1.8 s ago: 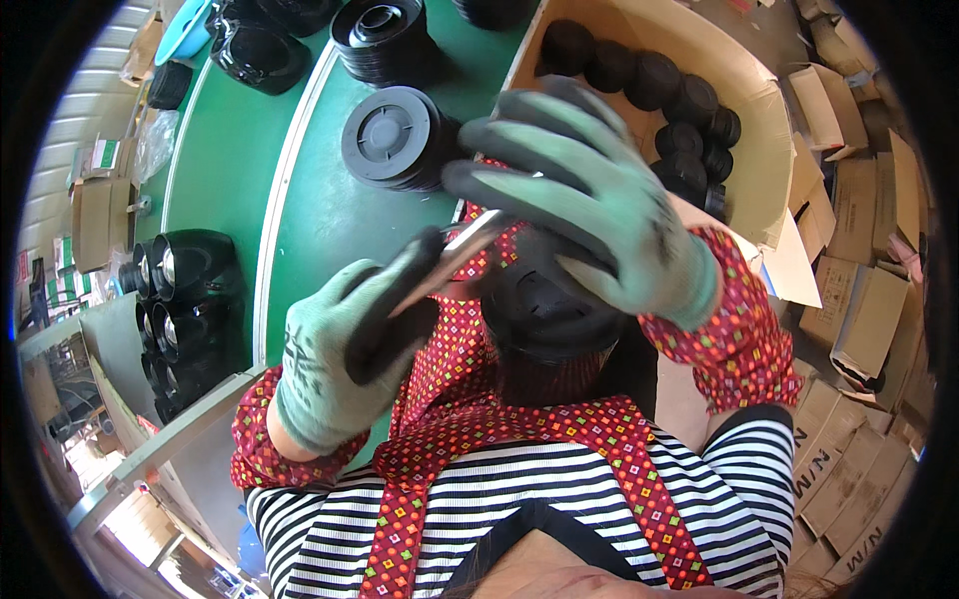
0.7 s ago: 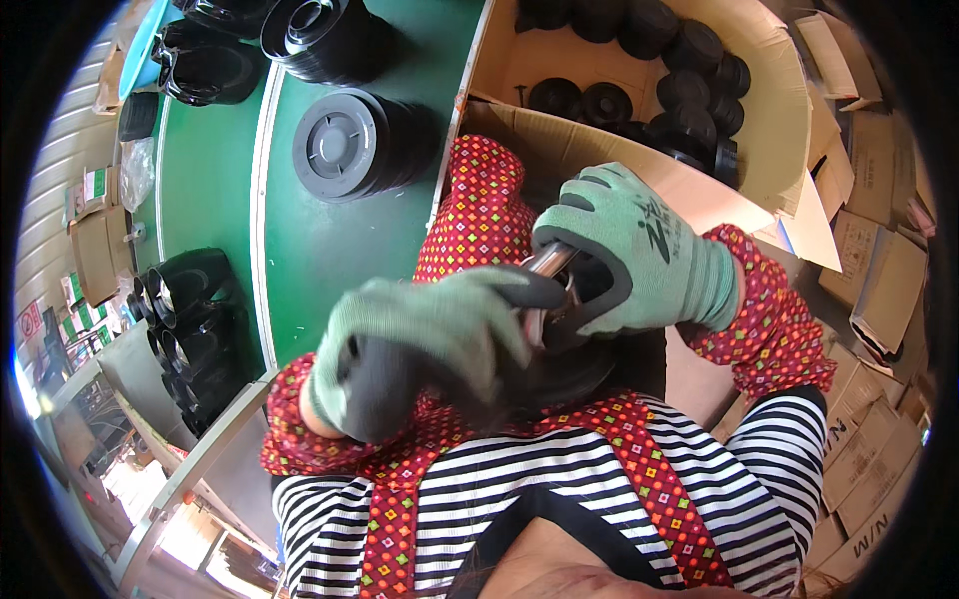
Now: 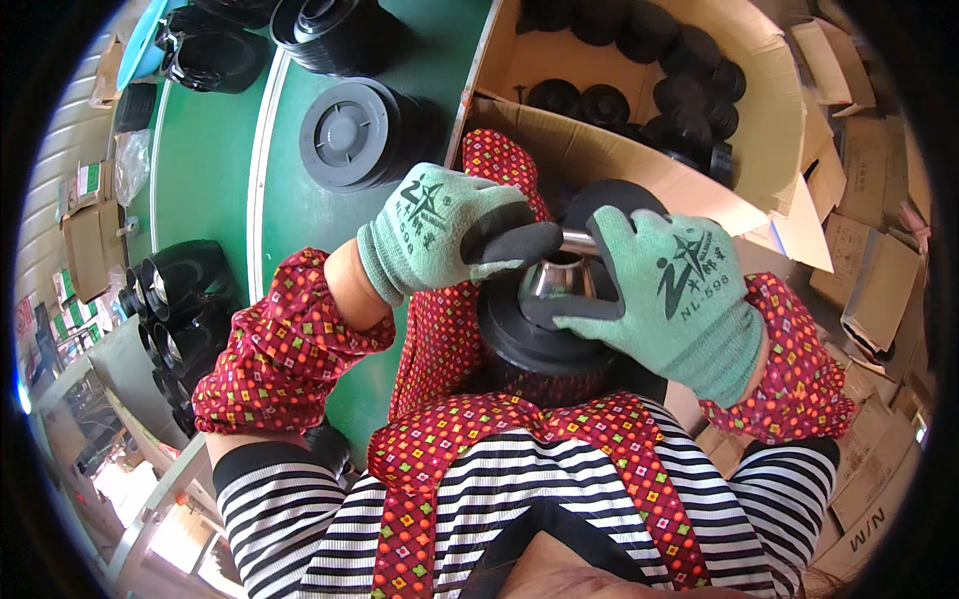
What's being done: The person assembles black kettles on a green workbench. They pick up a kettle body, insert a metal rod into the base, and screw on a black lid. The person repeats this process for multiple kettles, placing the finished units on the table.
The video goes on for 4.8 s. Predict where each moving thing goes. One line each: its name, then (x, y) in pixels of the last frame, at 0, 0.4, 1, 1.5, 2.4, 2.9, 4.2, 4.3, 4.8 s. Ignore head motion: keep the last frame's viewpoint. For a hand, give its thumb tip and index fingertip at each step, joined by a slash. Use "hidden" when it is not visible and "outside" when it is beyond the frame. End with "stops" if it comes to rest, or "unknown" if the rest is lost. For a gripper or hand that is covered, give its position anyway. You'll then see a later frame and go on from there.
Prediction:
metal T-handle wrench: (563, 255) (405, 225) (351, 294) (304, 364) stops
black kettle body: (548, 377) (553, 352) (287, 277) (201, 120) (203, 100) stops
black kettle body: (187, 277) (187, 277) (187, 277) (187, 277) (211, 269) (432, 291) (404, 330) (407, 335) (428, 341)
round black base lid: (542, 326) (562, 293) (337, 221) hidden hidden hidden hidden hidden hidden
round black base lid: (345, 133) (345, 133) (345, 133) (345, 133) (345, 133) (345, 133) (461, 329) (476, 332) (586, 293)
left hand: (501, 256)/(521, 212) (375, 270)/(364, 258) (295, 403)/(266, 336) (190, 124)/(196, 134) (247, 315)/(222, 305) (334, 336)/(289, 265) (406, 320)/(418, 272) (399, 322)/(412, 282) (373, 345)/(331, 294)
right hand: (545, 314)/(608, 249) (575, 362)/(580, 282) (376, 171)/(335, 161) (403, 194)/(381, 163) (270, 269)/(286, 177) (531, 261)/(486, 239) (466, 411)/(435, 245) (485, 417)/(454, 248) (583, 269)/(544, 216)

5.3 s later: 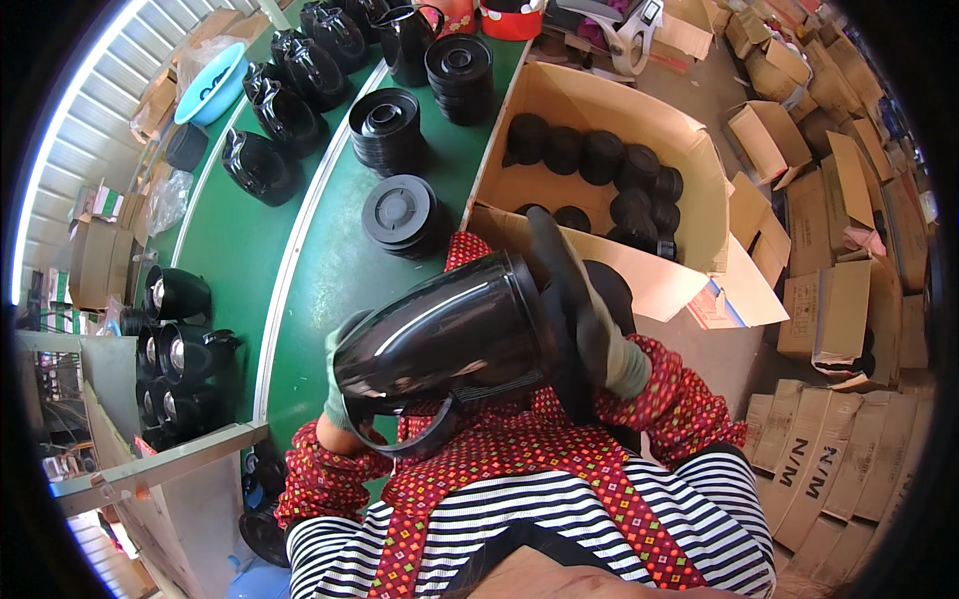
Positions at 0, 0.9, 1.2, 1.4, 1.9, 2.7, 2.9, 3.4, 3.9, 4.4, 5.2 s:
metal T-handle wrench: (335, 363) (335, 363) (335, 363) (335, 363) (335, 363) (406, 297) (468, 287) (520, 280) (516, 279) (517, 286) (421, 282)
black kettle body: (442, 341) (457, 333) (451, 325) (444, 332) (518, 332) (527, 357) (523, 340) (535, 341) (546, 342) (534, 355) (527, 357)
round black base lid: (532, 311) (549, 299) (547, 303) (530, 301) (574, 266) (523, 317) (521, 318) (492, 308) (548, 341) (528, 349) (528, 317)
left hand: (401, 369)/(385, 319) (409, 342)/(405, 307) (402, 337)/(389, 301) (420, 337)/(425, 311) (487, 389)/(484, 349) (373, 345)/(378, 298) (449, 329)/(448, 254) (624, 336)/(624, 287) (463, 350)/(493, 353) (487, 328)/(493, 256) (396, 309)/(386, 299)
right hand: (541, 278)/(503, 242) (556, 312)/(532, 235) (552, 277)/(523, 229) (527, 328)/(503, 252) (572, 262)/(551, 234) (536, 307)/(509, 266) (483, 281)/(455, 241) (493, 272)/(493, 292) (525, 323)/(509, 286) (521, 322)/(522, 270) (541, 375)/(533, 300)

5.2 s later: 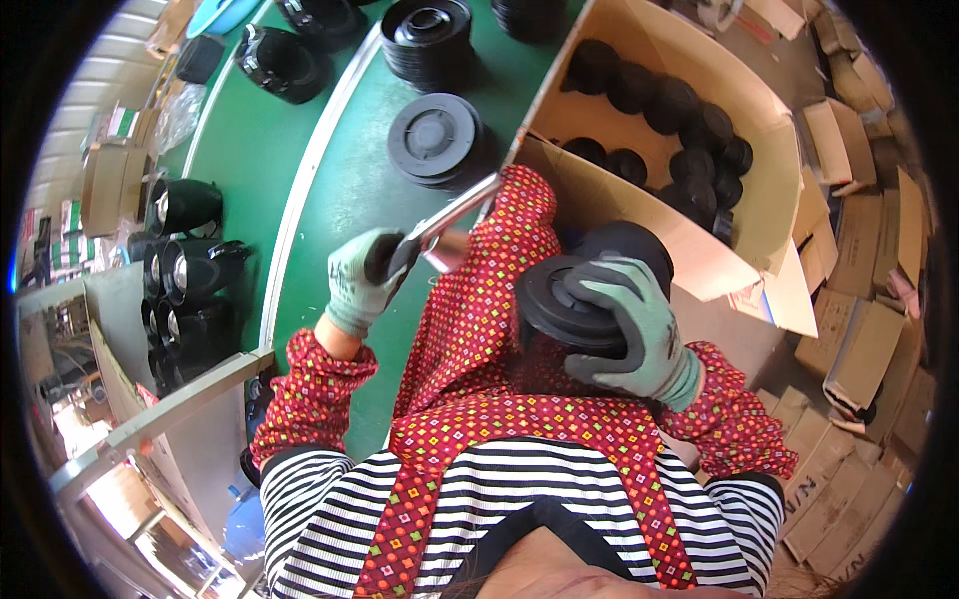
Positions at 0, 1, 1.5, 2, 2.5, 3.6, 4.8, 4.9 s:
metal T-handle wrench: (447, 225) (397, 275) (397, 275) (397, 275) (397, 275) (397, 275) (397, 275) hidden
black kettle body: (562, 359) (222, 126) (236, 94) stops
black kettle body: (186, 207) (186, 207) (186, 207) (200, 165) (345, 227) (403, 290) (497, 335) (471, 309)
round black base lid: (433, 135) (433, 135) (433, 135) (433, 135) (433, 135) (432, 174) (618, 308) (597, 295)
left hand: (414, 252)/(403, 240) (228, 145)/(230, 151) (208, 135)/(168, 174) (220, 179)/(200, 177) (321, 310)/(279, 273) (384, 308)/(402, 270) (438, 348)/(400, 290) (424, 319)/(402, 258)
right hand: (570, 366)/(578, 282) (435, 299)/(417, 268) (437, 311)/(416, 278) (407, 253)/(385, 200) (372, 216)/(380, 205) (422, 213)/(413, 128) (593, 219)/(521, 260) (625, 251)/(545, 218)

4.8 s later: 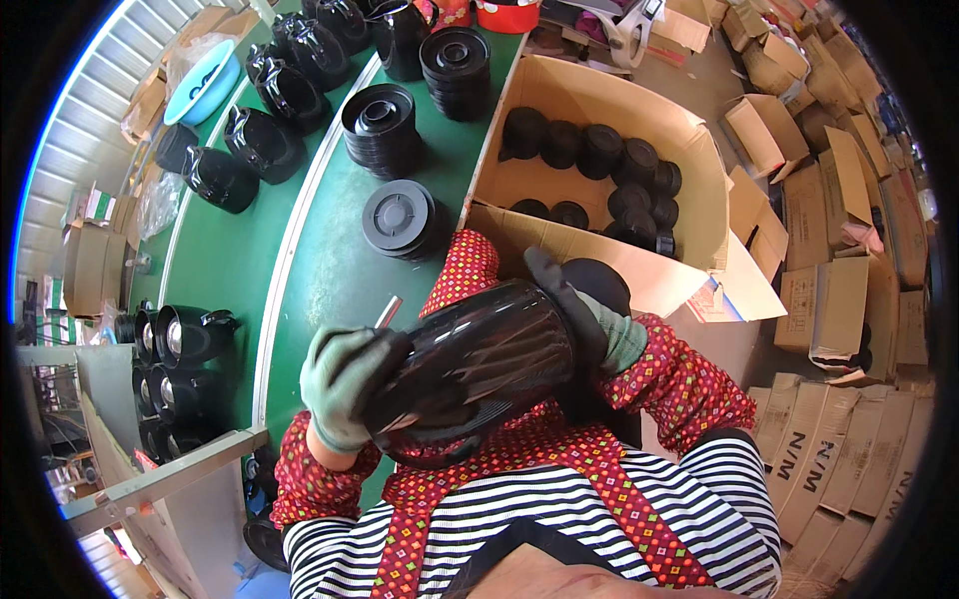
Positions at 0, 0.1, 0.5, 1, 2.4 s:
black kettle body: (472, 364) (446, 344) (451, 336) (449, 323) (528, 384)
round black base lid: (574, 322) (549, 308) (557, 311) (552, 290) (518, 327)
left hand: (422, 382)/(384, 330) (406, 363)/(381, 313) (391, 346)/(388, 304) (395, 335)/(388, 288) (366, 367)/(357, 324)
right hand: (536, 252)/(483, 300) (561, 261)/(496, 258) (566, 266)/(513, 238) (550, 312)/(521, 219) (550, 323)/(530, 312)

